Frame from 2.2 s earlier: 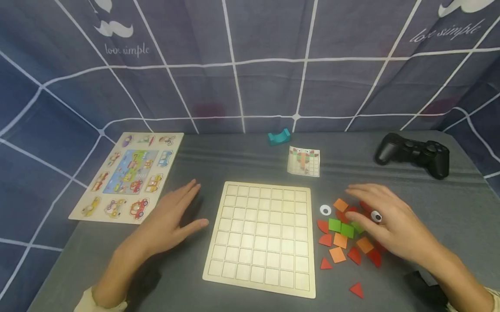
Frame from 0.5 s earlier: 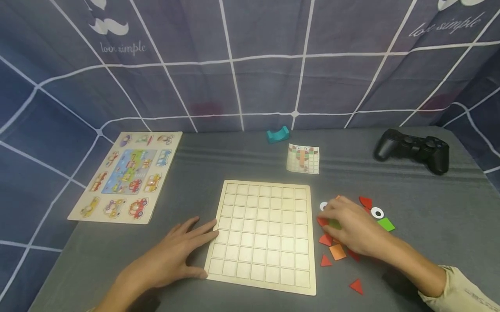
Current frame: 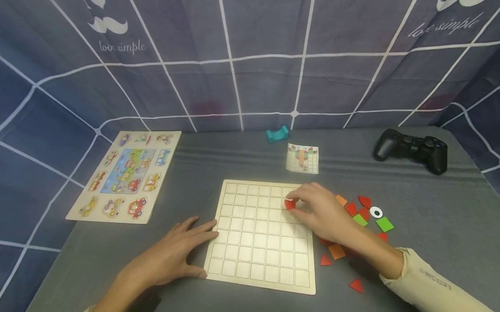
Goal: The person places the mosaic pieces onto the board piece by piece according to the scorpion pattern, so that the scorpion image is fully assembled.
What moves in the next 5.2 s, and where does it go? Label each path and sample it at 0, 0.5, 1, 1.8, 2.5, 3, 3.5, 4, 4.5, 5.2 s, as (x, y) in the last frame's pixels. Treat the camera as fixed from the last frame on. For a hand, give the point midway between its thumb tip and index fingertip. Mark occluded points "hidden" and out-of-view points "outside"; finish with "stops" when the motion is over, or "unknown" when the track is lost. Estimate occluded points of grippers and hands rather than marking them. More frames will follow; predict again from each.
red quarter-circle mosaic piece: (290, 205) (237, 198) (228, 197) stops
right hand: (286, 208) (235, 205) (228, 204) (227, 204) (225, 203) (263, 210) (321, 223) (333, 225) (330, 229) (327, 227)

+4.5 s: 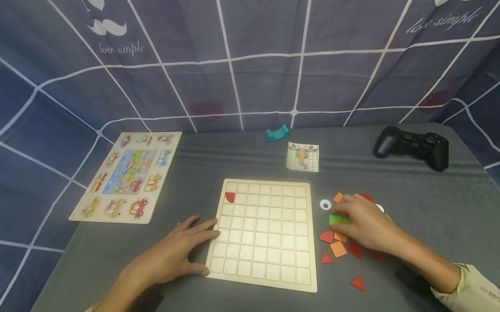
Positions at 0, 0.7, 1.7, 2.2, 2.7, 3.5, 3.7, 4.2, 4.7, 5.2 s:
green square mosaic piece: (334, 219) (333, 220) (260, 200) (240, 197) stops
right hand: (331, 226) (328, 225) (258, 206) (236, 200) (237, 201) (237, 201) (236, 201) (252, 196) (295, 212) (321, 241)

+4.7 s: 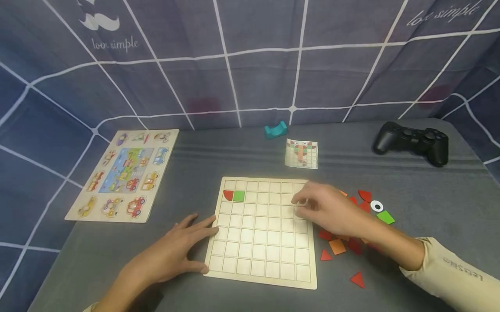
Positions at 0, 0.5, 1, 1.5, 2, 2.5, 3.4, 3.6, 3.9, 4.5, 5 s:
red quarter-circle mosaic piece: (325, 235) (325, 234) (324, 230) (326, 231) (321, 227) (299, 213) (240, 182) stops
right hand: (293, 210) (320, 239) (321, 235) (322, 236) (319, 234) (294, 216) (236, 182) stops

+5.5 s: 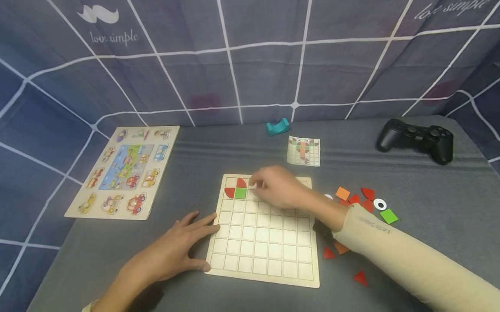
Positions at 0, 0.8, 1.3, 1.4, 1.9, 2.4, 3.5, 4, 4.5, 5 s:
round white eye piece: (380, 204) (380, 204) (380, 204) (380, 204) (380, 205) (380, 204) (279, 187) (255, 183) stops
right hand: (251, 189) (348, 211) (384, 205) (382, 206) (378, 208) (377, 207) (276, 189) (251, 183) stops

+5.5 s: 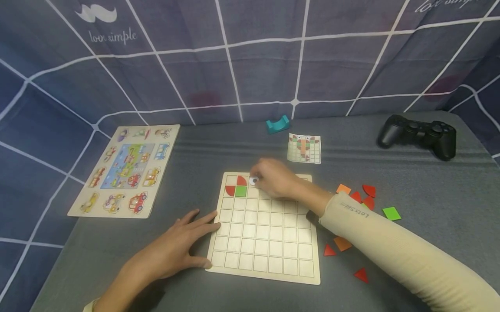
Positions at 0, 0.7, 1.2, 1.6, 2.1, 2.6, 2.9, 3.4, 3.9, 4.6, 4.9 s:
red quarter-circle mosaic piece: (346, 203) (346, 203) (346, 203) (346, 203) (347, 204) (345, 205) (345, 205) (338, 205) (291, 196) (254, 191) (253, 191)
right hand: (252, 182) (257, 177) (305, 187) (340, 205) (346, 205) (344, 207) (343, 207) (336, 209) (290, 198) (250, 189) (250, 192)

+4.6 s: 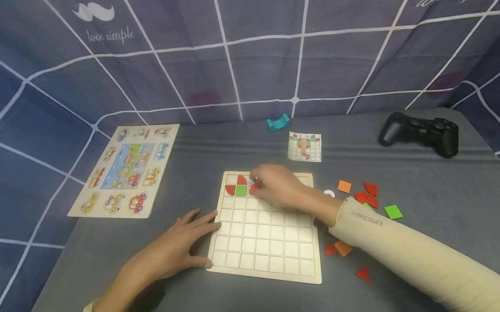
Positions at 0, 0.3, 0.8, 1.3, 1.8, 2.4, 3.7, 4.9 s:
orange square mosaic piece: (345, 186) (345, 186) (345, 186) (345, 186) (345, 186) (345, 186) (344, 187) (314, 190)
right hand: (250, 188) (250, 191) (252, 195) (252, 198) (252, 196) (291, 187) (345, 190) (313, 192)

